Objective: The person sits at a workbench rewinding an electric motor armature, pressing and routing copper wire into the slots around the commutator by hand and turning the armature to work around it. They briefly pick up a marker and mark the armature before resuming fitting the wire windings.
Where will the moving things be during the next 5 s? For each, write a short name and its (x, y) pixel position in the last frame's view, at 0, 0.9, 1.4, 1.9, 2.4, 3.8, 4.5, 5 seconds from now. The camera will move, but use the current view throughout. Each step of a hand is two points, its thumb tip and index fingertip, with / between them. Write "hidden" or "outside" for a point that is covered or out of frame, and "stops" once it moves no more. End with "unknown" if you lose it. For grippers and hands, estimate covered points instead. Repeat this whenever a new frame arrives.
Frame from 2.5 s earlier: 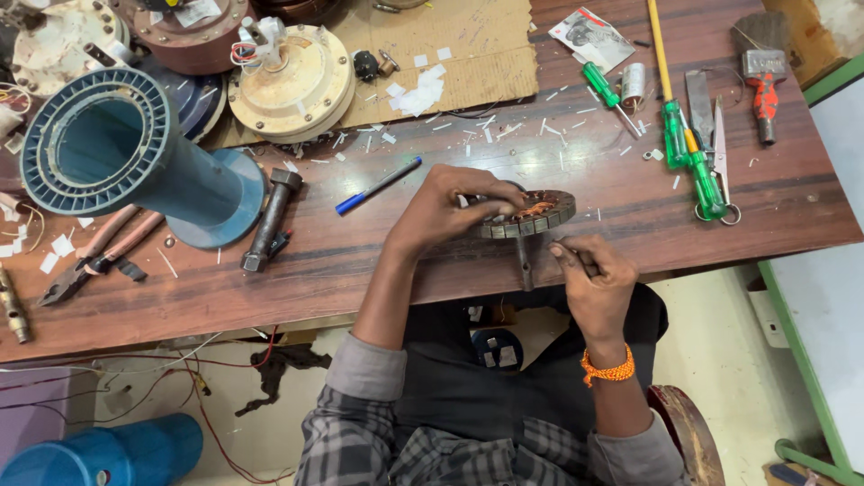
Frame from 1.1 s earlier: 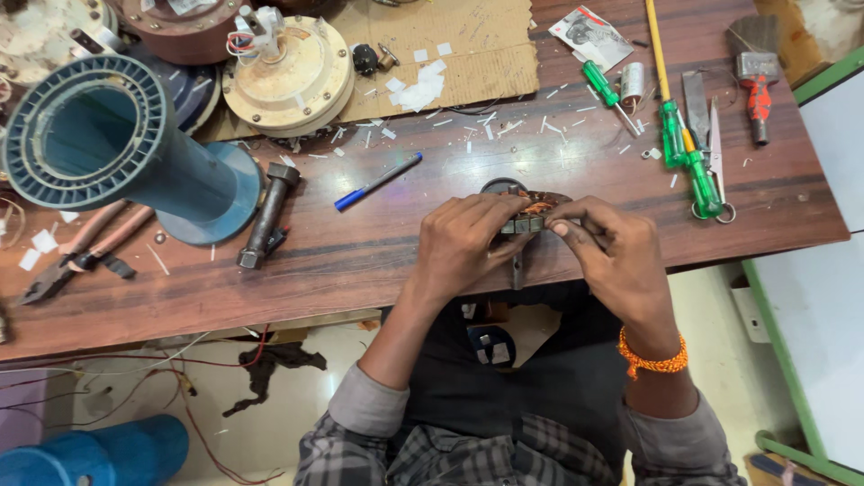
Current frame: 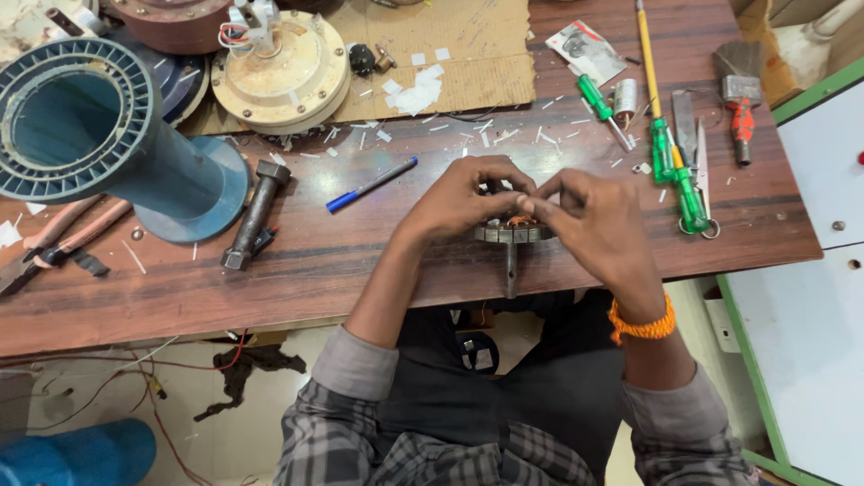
left hand: (527, 204)/(533, 192) (501, 237)/(513, 207) (512, 250)/(517, 210) (501, 245)/(514, 210) (488, 248)/(511, 210) (497, 214)/(517, 202) (514, 250)/(514, 204) (503, 246)/(506, 212)
right hand: (527, 203)/(540, 197) (534, 247)/(538, 251) (568, 259)/(567, 251) (554, 219)/(556, 205) (540, 196)/(545, 186) (512, 262)/(514, 257) (532, 253)/(534, 258) (546, 252)/(544, 241)

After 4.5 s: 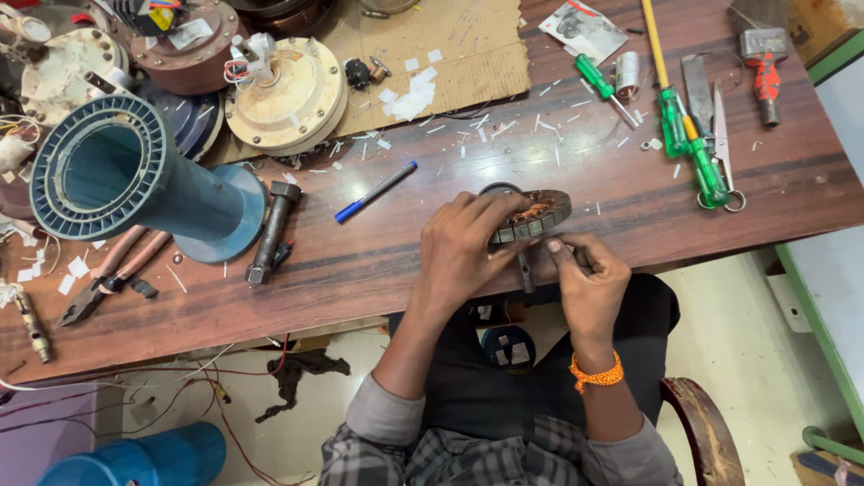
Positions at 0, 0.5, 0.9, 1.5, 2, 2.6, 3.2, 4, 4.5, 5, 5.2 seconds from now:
left hand: (529, 242)/(523, 195) (519, 238)/(518, 203) (529, 241)/(525, 208) (533, 247)/(527, 207) (537, 219)/(521, 178) (510, 217)/(524, 201) (515, 222)/(519, 199) (527, 243)/(526, 203) (511, 236)/(516, 201) (520, 243)/(523, 205) (526, 245)/(526, 209)
right hand: (553, 242)/(556, 247) (565, 241)/(562, 229) (554, 214)/(556, 205) (569, 201)/(577, 193) (535, 178)/(549, 168) (529, 239)/(539, 227) (553, 239)/(560, 245) (549, 228)/(551, 229) (537, 229)/(538, 234) (561, 238)/(553, 233) (564, 223)/(558, 217)

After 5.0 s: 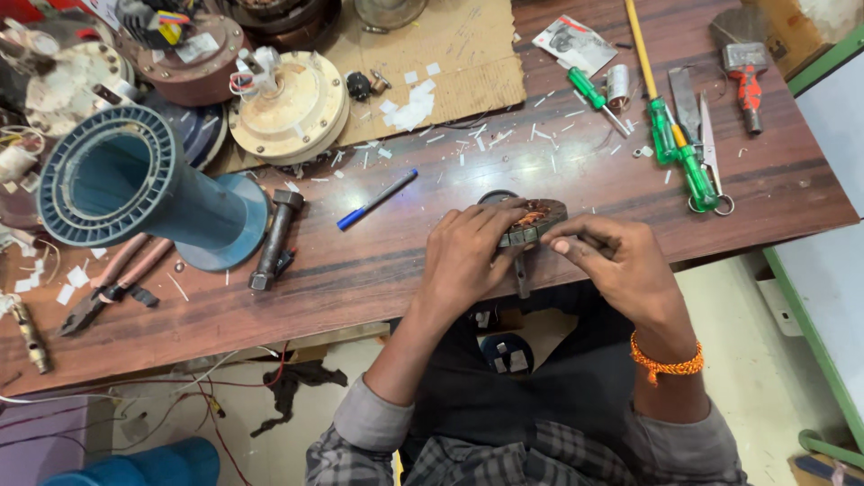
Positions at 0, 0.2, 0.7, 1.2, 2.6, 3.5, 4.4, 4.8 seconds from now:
left hand: (518, 249)/(521, 212) (524, 250)/(523, 215) (550, 256)/(519, 219) (526, 208)/(532, 194) (519, 253)/(517, 208) (519, 250)/(518, 214) (528, 252)/(520, 218) (515, 215)/(498, 174)
right hand: (558, 243)/(550, 239) (561, 228)/(555, 223) (531, 196)/(531, 189) (534, 192)/(549, 186) (553, 252)/(555, 246) (560, 217)/(556, 211) (521, 179)/(530, 169) (522, 183)/(528, 172)

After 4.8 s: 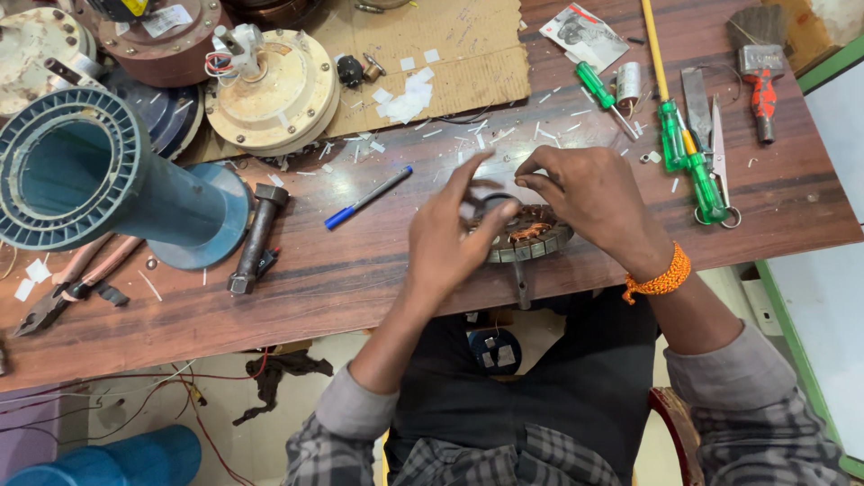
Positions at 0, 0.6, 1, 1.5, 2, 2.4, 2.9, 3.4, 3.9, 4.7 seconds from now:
motor armature with copper windings: (522, 235) (522, 229) (515, 230) (500, 236) (486, 210) (493, 237) (513, 250) (492, 237) (502, 225) (511, 220)
left hand: (512, 218)/(495, 173) (505, 222)/(526, 210) (496, 227)/(515, 214) (487, 276)/(494, 226) (472, 227)/(492, 194) (493, 260)/(504, 207) (506, 282)/(517, 230) (455, 265)/(491, 219) (491, 251)/(500, 210) (513, 241)/(511, 208)
right hand: (520, 183)/(527, 172) (526, 249)/(540, 241) (511, 264)/(519, 257) (524, 252)/(526, 245) (506, 227)/(512, 225) (519, 257)/(522, 240) (531, 275)/(542, 252) (517, 253)/(522, 249) (530, 244)/(535, 251) (544, 198)/(542, 198)

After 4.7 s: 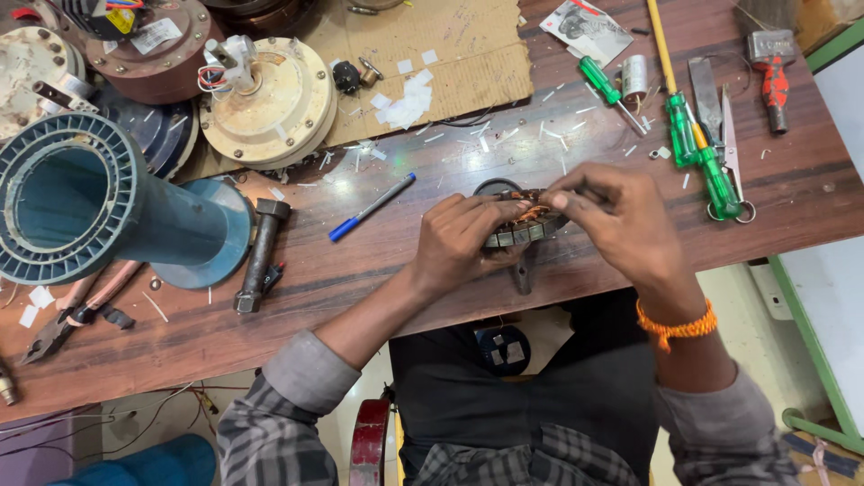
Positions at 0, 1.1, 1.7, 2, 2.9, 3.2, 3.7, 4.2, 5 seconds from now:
left hand: (521, 242)/(518, 210) (506, 216)/(518, 207) (509, 213)/(524, 206) (502, 214)/(529, 210) (526, 251)/(516, 204) (492, 257)/(510, 210) (504, 257)/(503, 215) (509, 255)/(507, 214) (510, 199)/(497, 181)
right hand: (552, 197)/(549, 197) (531, 242)/(548, 233) (544, 243)/(551, 249) (544, 244)/(550, 250) (573, 264)/(574, 260) (558, 267)/(552, 255) (548, 226)/(543, 215) (557, 233)/(555, 219) (525, 185)/(533, 178)

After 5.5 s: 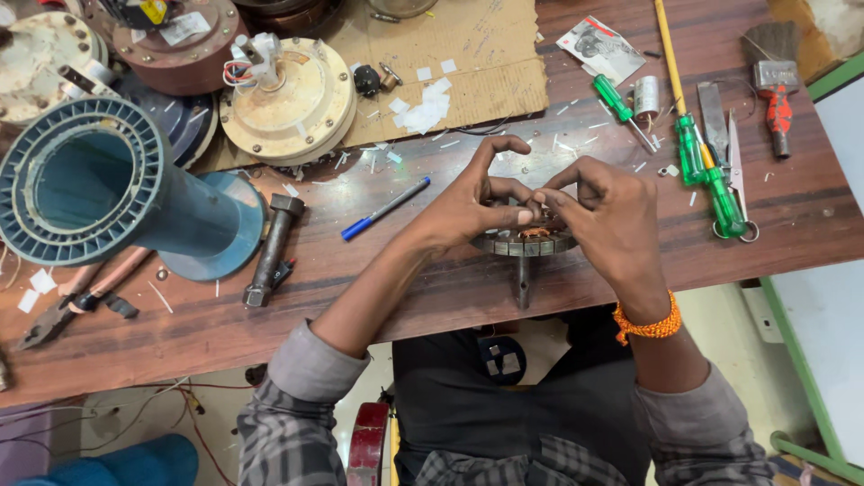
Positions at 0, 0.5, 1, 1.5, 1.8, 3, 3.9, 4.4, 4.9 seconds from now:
left hand: (531, 218)/(530, 152) (520, 223)/(531, 159) (515, 229)/(528, 194) (513, 256)/(525, 211) (509, 253)/(508, 217) (542, 214)/(549, 194) (515, 226)/(532, 212) (504, 232)/(517, 216) (521, 251)/(519, 213)
right hand: (547, 193)/(556, 182) (529, 260)/(544, 254) (533, 266)/(538, 265) (566, 263)/(561, 259) (570, 264)/(563, 250) (545, 175)/(555, 169) (535, 252)/(545, 246) (540, 259)/(548, 264) (557, 258)/(559, 257)

